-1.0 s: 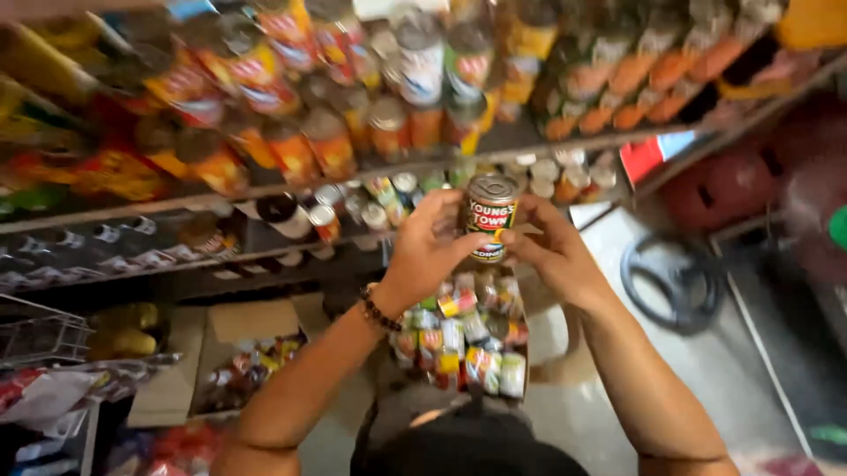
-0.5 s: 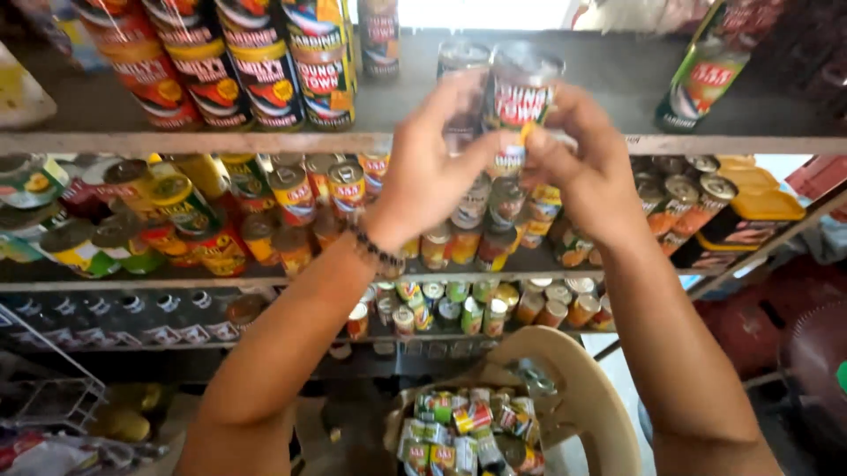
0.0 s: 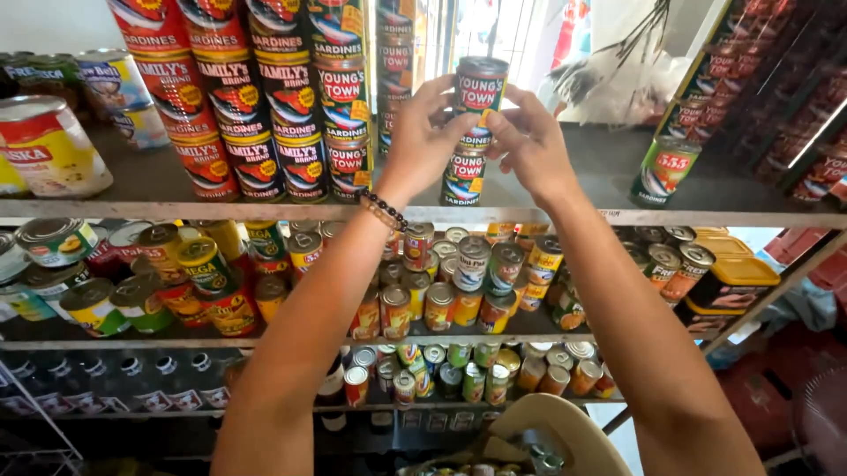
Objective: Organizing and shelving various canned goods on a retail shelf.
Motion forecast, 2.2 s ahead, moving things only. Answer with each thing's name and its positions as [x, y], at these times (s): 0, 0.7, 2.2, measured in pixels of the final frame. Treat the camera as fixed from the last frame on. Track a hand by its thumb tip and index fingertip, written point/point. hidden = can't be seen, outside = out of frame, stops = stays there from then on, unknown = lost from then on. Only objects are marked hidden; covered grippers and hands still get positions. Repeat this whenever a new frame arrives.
left hand: [474, 118]/[460, 77] [465, 144]/[451, 111] outside
right hand: [490, 114]/[496, 85] [484, 142]/[486, 115] outside/[522, 473]

